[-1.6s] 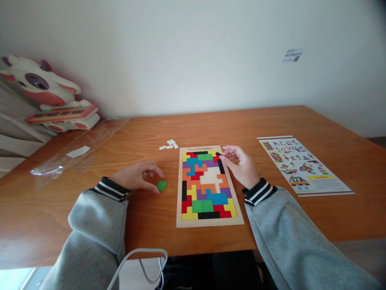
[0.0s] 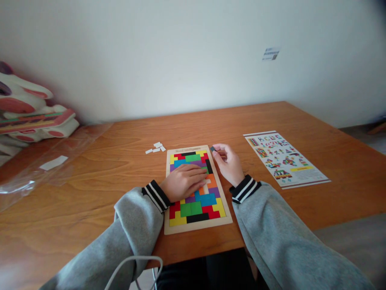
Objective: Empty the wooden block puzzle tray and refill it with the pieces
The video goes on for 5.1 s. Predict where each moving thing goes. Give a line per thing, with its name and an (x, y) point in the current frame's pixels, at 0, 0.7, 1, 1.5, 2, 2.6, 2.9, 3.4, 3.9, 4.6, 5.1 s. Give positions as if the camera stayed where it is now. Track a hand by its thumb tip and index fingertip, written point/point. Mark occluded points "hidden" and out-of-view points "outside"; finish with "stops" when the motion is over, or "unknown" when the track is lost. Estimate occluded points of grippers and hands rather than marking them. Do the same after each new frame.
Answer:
black bar block: (213, 149) (209, 155) (205, 160) (202, 162) (197, 179) (196, 179) (197, 179) (199, 179) (200, 183) (203, 182) (205, 182)
left hand: (205, 184)/(211, 179) (191, 185)/(198, 176) (189, 186)/(195, 177) (186, 176)/(188, 166) (189, 179)/(190, 178) (190, 183)/(191, 179) (190, 183)/(192, 180) (191, 187)/(198, 181) (193, 194)/(200, 188) (194, 199)/(202, 187) (194, 198)/(202, 186)
right hand: (214, 151)/(214, 148) (213, 154)/(207, 156) (199, 173)/(199, 159) (202, 165)/(202, 157) (196, 183)/(193, 177) (196, 181)/(194, 178) (196, 181)/(194, 178) (202, 166)/(201, 172) stops

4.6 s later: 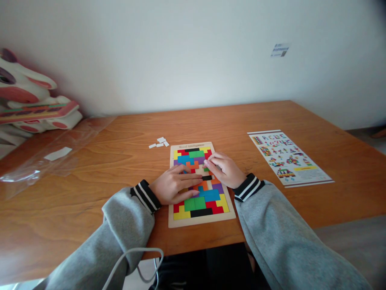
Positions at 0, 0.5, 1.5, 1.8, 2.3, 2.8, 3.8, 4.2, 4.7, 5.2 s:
small white block: (160, 145) (160, 145) (163, 152) (164, 155) (167, 155) (198, 172) (210, 187) stops
small white block: (152, 146) (152, 146) (152, 146) (152, 146) (152, 146) (152, 146) (152, 146) (152, 146) (159, 152) (166, 158)
left hand: (197, 193)/(205, 182) (197, 193)/(205, 182) (163, 153)/(165, 145) (166, 155)/(167, 153) (168, 156)/(169, 154) (197, 176)/(199, 173) (200, 193)/(203, 191) (200, 193)/(204, 191) (167, 160)/(164, 163) (168, 159)/(167, 157)
right hand: (206, 162)/(205, 169) (206, 162)/(205, 170) (206, 162)/(205, 170) (210, 158)/(207, 165) (209, 158)/(207, 163) (199, 175)/(199, 171) (209, 182)/(208, 178) (210, 178)/(209, 177) (214, 171)/(212, 171) (214, 171)/(212, 170)

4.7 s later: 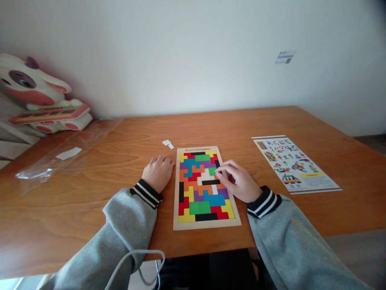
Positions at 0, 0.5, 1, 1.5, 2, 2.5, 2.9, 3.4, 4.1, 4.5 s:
small white block: (167, 159) (171, 160) (171, 159) (198, 174) (199, 177) (200, 181) stops
small white block: (171, 146) (171, 146) (171, 146) (171, 146) (171, 146) (171, 146) (173, 146) (173, 150) (173, 155) (207, 173)
left hand: (172, 163)/(169, 165) (173, 161)/(172, 160) (169, 159)/(170, 156) (193, 176)/(197, 174) (204, 191)/(205, 187) (191, 168)/(193, 162) (173, 157)/(174, 152) (175, 155)/(177, 152) (172, 156)/(175, 151) (209, 187)/(216, 183)

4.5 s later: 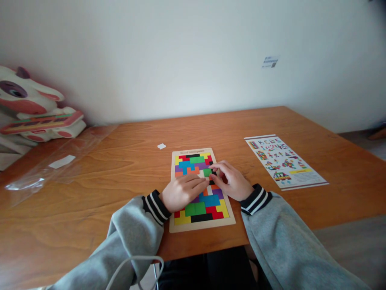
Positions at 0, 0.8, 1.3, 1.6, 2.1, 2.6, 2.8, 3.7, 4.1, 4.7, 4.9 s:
small white block: (162, 147) (162, 147) (163, 147) (164, 152) (166, 162) hidden hidden (202, 178) (203, 175) (202, 172) (202, 172)
left hand: (203, 189)/(209, 184) (208, 195)/(206, 182) (166, 154)/(164, 145) (165, 156)/(168, 154) (169, 161)/(168, 159) (171, 163)/(172, 160) (167, 160)/(170, 154) (198, 181)/(199, 175) (171, 172)/(173, 169) stops
right hand: (212, 176)/(210, 169) (212, 176)/(209, 171) (212, 176)/(210, 172) (212, 175)/(210, 171) (213, 174)/(211, 170) (212, 175)/(211, 173) (212, 175)/(211, 173) (210, 179)/(207, 178) (208, 177)/(204, 177) (203, 182)/(198, 179) (204, 182)/(198, 178)

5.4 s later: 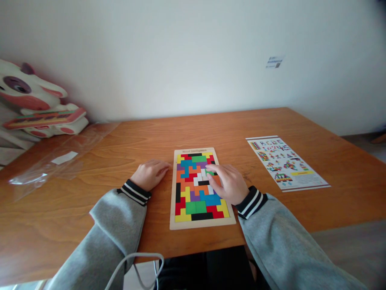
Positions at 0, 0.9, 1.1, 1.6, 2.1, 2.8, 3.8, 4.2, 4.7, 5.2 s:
wooden puzzle tray: (199, 188) (199, 188) (199, 188) (199, 188) (199, 188) (199, 188) (199, 188) (199, 188) (190, 169) (190, 168)
set of colourful puzzle blocks: (199, 188) (199, 188) (199, 188) (199, 188) (199, 188) (199, 188) (199, 188) (199, 188) (188, 168) (190, 167)
green square block: (209, 172) (209, 172) (209, 172) (209, 172) (209, 172) (209, 172) (209, 172) (209, 172) (198, 156) (199, 154)
black bar block: (204, 183) (204, 183) (204, 183) (204, 183) (204, 183) (204, 183) (204, 183) (204, 183) (185, 162) (187, 160)
small white block: (210, 190) (210, 190) (210, 190) (210, 190) (210, 190) (210, 190) (210, 190) (210, 190) (200, 171) (200, 169)
small white block: (195, 181) (195, 181) (195, 181) (195, 181) (195, 181) (195, 181) (195, 181) (195, 181) (187, 166) (187, 163)
small white block: (200, 177) (200, 177) (200, 177) (200, 177) (200, 177) (200, 177) (200, 177) (200, 177) (190, 161) (191, 159)
small white block: (203, 172) (203, 172) (203, 172) (203, 172) (203, 172) (203, 172) (203, 172) (203, 172) (192, 157) (192, 155)
small white block: hidden (180, 167) (201, 179) (201, 179) (204, 179) (198, 163) stops
left hand: (167, 168)/(170, 168) (177, 169)/(180, 165) (195, 186)/(201, 186) (196, 184)/(200, 179) (193, 183)/(196, 181) (191, 181)/(196, 176) (174, 165)/(179, 162) (167, 163)/(172, 156) (167, 168)/(169, 154) (166, 164)/(166, 156)
right hand: (210, 176)/(206, 169) (215, 169)/(213, 167) (205, 185)/(204, 177) (208, 181)/(206, 180) (208, 183)/(204, 181) (209, 184)/(203, 178) (210, 168)/(203, 165) (206, 161)/(203, 161) (214, 151)/(213, 151) (216, 152)/(215, 148)

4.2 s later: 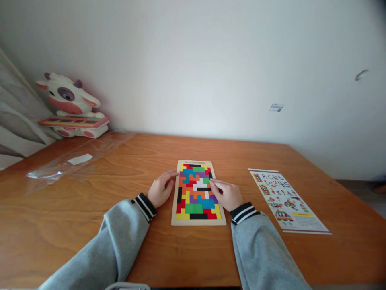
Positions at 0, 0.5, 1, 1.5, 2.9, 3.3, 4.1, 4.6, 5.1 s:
wooden puzzle tray: (197, 192) (197, 191) (197, 190) (201, 187) (168, 184) (166, 187) (154, 180) (155, 173) (184, 156)
set of colourful puzzle blocks: (197, 192) (197, 191) (197, 190) (201, 187) hidden hidden (154, 185) stops
green square block: (206, 180) (205, 180) (207, 178) (206, 170) hidden hidden hidden hidden hidden
black bar block: (204, 189) (203, 189) (204, 187) (204, 181) hidden hidden hidden hidden hidden
small white block: (207, 195) (206, 195) (206, 193) (206, 187) hidden hidden hidden hidden hidden
small white block: (201, 180) (200, 180) (201, 178) (202, 173) hidden hidden hidden hidden hidden
small white block: (203, 185) (202, 185) (203, 183) (203, 177) hidden hidden hidden hidden hidden
left hand: (174, 181)/(180, 174) (174, 186)/(177, 172) (174, 182)/(175, 173) (189, 188)/(187, 175) (120, 160)/(127, 156) (152, 164)/(148, 161) (144, 164)/(142, 163) (133, 159)/(134, 158) (144, 161)/(146, 157)
right hand: (211, 185)/(207, 185) (220, 177)/(218, 176) (222, 178)/(221, 174) (230, 183)/(210, 170) (122, 233)/(142, 198) (174, 201)/(185, 181) (149, 209)/(168, 181) (152, 203)/(172, 172) (203, 164)/(208, 156)

